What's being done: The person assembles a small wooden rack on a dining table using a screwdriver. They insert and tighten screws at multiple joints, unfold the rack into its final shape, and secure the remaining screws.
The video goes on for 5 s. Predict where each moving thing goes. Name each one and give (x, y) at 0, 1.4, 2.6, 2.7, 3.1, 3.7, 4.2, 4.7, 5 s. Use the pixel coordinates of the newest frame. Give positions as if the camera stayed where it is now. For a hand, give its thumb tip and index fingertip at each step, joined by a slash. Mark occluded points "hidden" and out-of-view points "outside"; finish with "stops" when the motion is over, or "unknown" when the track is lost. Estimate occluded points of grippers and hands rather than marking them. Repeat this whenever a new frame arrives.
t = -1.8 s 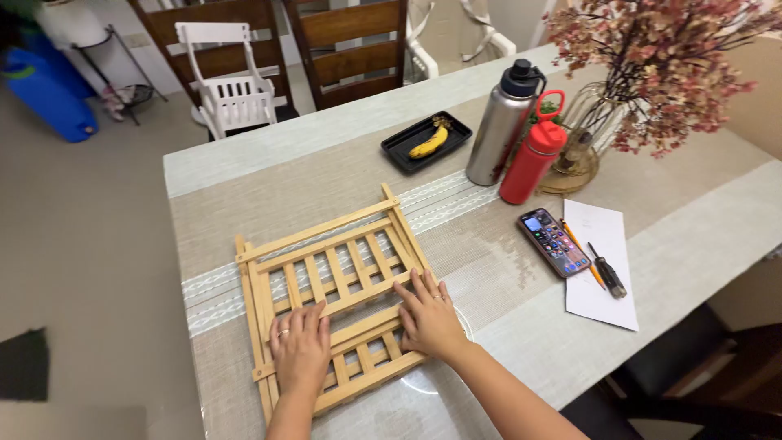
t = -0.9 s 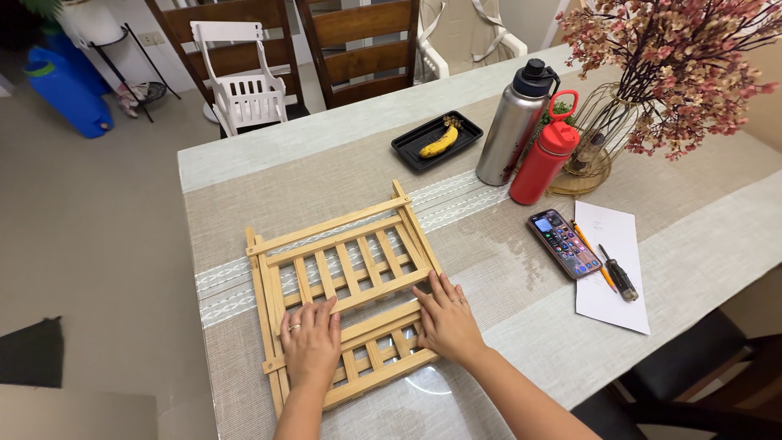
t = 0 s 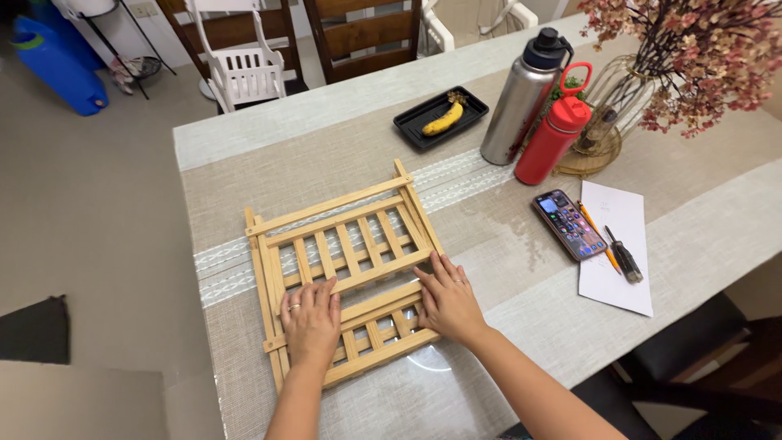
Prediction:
wooden slatted folding rack: (347, 276) (362, 269) (386, 254) (387, 254) (382, 254) stops
black-handled screwdriver: (624, 258) (598, 223) (333, 325) (319, 327) (298, 329) (279, 333) (273, 334) (281, 329) (281, 334)
left hand: (337, 296)/(332, 280) (322, 344)/(308, 322) (350, 338)/(321, 322) (350, 336)/(319, 321) (347, 336)/(317, 317) stops
right hand: (425, 295)/(418, 270) (583, 235)/(586, 224) (362, 311)/(363, 296) (348, 315)/(347, 296) (329, 314)/(330, 293) (313, 316)/(317, 297) (312, 320)/(303, 305) (298, 308)/(317, 303) (303, 324)/(317, 310)

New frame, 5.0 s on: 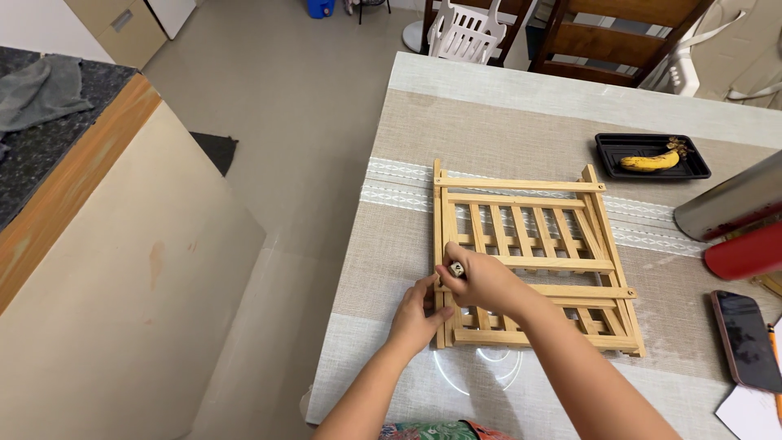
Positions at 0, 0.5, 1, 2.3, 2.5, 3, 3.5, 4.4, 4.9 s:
black-handled screwdriver: (453, 271) (453, 264) (454, 264) (452, 279) (452, 275) (449, 278) (441, 274) (438, 266) (445, 258)
left hand: (452, 309)/(435, 274) (449, 279)/(445, 260) (453, 277)/(448, 252) (457, 291)/(456, 272) (467, 290)/(452, 267) (457, 296)/(461, 274) (460, 284)/(458, 274) (455, 275)/(444, 258) (451, 269)/(447, 252)
right hand: (438, 275)/(453, 271) (443, 273)/(460, 260) (449, 271)/(455, 248) (482, 320)/(474, 297) (480, 320)/(472, 296) (454, 340)/(457, 293) (453, 342)/(456, 293) (437, 362)/(443, 290) (430, 351)/(436, 281)

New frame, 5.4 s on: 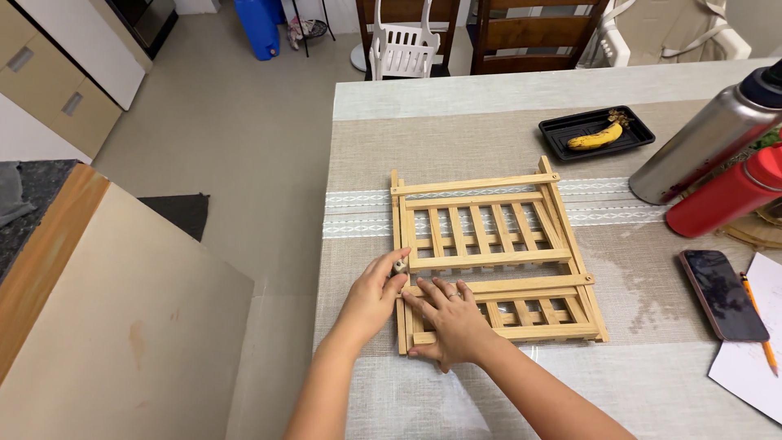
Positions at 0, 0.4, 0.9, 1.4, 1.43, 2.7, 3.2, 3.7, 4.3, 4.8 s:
left hand: (402, 274)/(405, 252) (391, 284)/(403, 268) (399, 291)/(394, 275) (408, 287)/(394, 260) (408, 288)/(398, 260) (419, 284)/(403, 272) (411, 287)/(401, 272) (406, 281)/(400, 264) (410, 283)/(402, 270) (408, 286)/(397, 258)
right hand: (416, 363)/(406, 292) (414, 363)/(407, 294) (416, 364)/(407, 294) (415, 365)/(411, 296) (414, 364)/(411, 296) (416, 360)/(418, 297) (423, 365)/(412, 295) (403, 270)/(409, 259) (402, 273)/(403, 265) (400, 273)/(400, 260)

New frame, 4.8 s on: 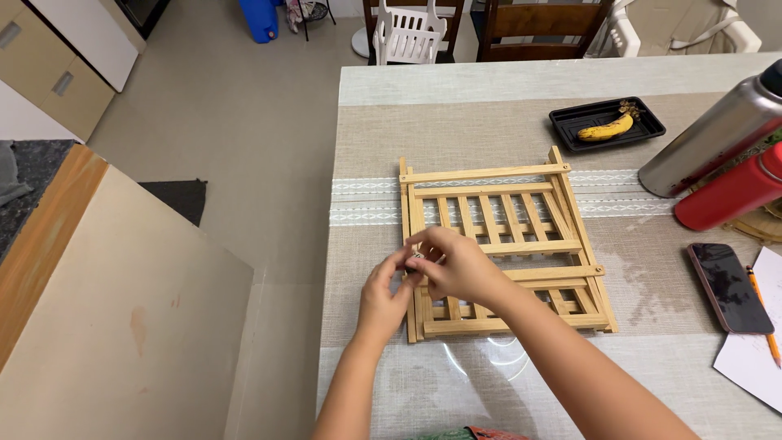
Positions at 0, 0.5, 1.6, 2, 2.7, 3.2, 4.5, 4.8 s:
wooden slatted folding rack: (501, 247) (508, 251) (502, 256) (497, 260) (489, 257) (488, 256) (497, 256) (498, 260)
black-handled screwdriver: (414, 259) (424, 260) (409, 261) (411, 260) (402, 266) (406, 267) stops
left hand: (420, 272)/(408, 244) (429, 264)/(431, 236) (415, 261)/(405, 250) (416, 256)/(413, 244) (401, 266)/(410, 251) (413, 273)/(412, 256) (405, 273)/(416, 252) (420, 277)/(411, 260)
right hand: (414, 260)/(413, 247) (447, 290)/(443, 267) (442, 348)/(419, 317) (438, 356)/(418, 321) (437, 359)/(414, 320) (430, 356)/(409, 315) (450, 366)/(425, 327) (448, 370)/(425, 327)

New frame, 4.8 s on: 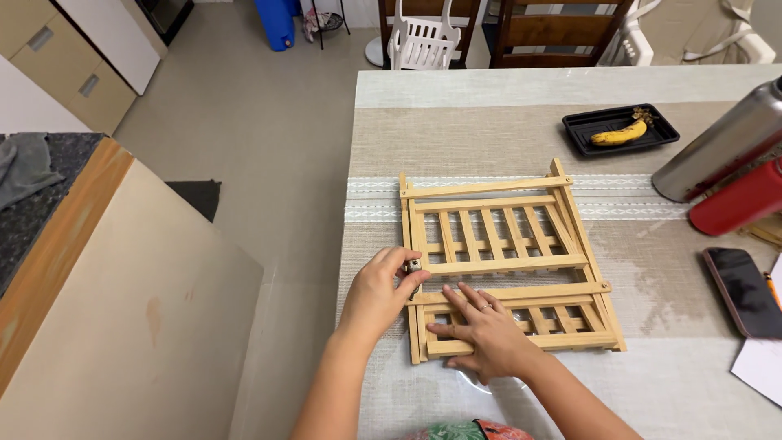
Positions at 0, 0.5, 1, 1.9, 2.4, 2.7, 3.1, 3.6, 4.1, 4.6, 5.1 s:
left hand: (426, 273)/(417, 256) (416, 278)/(410, 250) (419, 283)/(407, 272) (420, 292)/(414, 279) (423, 286)/(419, 251) (427, 276)/(422, 249) (424, 267)/(404, 250) (412, 281)/(420, 251) (423, 274)/(416, 247) (425, 269)/(409, 255) (426, 279)/(424, 261)
right hand: (451, 371)/(429, 327) (408, 277)/(412, 265) (411, 277)/(407, 270) (415, 284)/(414, 276) (434, 273)/(425, 255) (437, 325)/(425, 300) (432, 347)/(423, 305) (431, 342)/(423, 303) (432, 341)/(425, 303) (433, 343)/(425, 303) (437, 345)/(426, 306)

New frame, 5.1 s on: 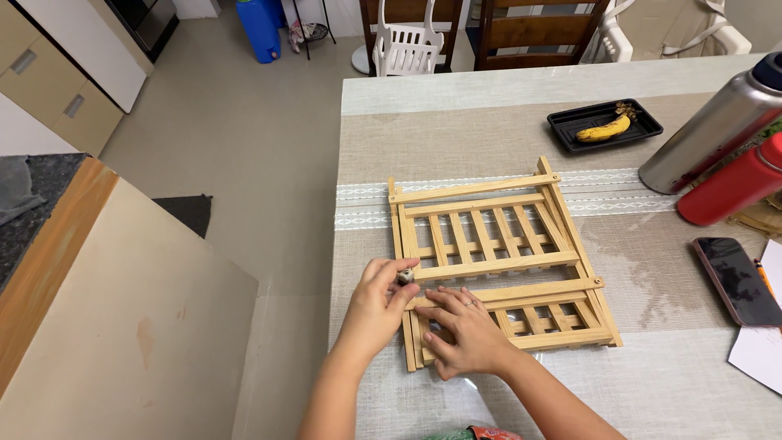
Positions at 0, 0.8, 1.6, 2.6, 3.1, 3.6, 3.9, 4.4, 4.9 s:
black-handled screwdriver: (404, 277) (397, 277) (396, 279) (389, 279) (391, 268) (385, 269) (382, 269) (387, 271) (389, 270)
left hand: (417, 284)/(415, 266) (411, 286)/(403, 266) (409, 287)/(391, 271) (393, 286)/(393, 267) (398, 280)/(392, 246) (390, 275)/(386, 241) (396, 270)/(389, 247) (397, 272)/(385, 257) (391, 275)/(389, 247)
right hand: (434, 349)/(421, 311) (419, 338)/(407, 306) (416, 287)/(409, 263) (395, 280)/(388, 273) (397, 270)/(391, 256) (436, 293)/(427, 281) (442, 304)/(430, 296) stops

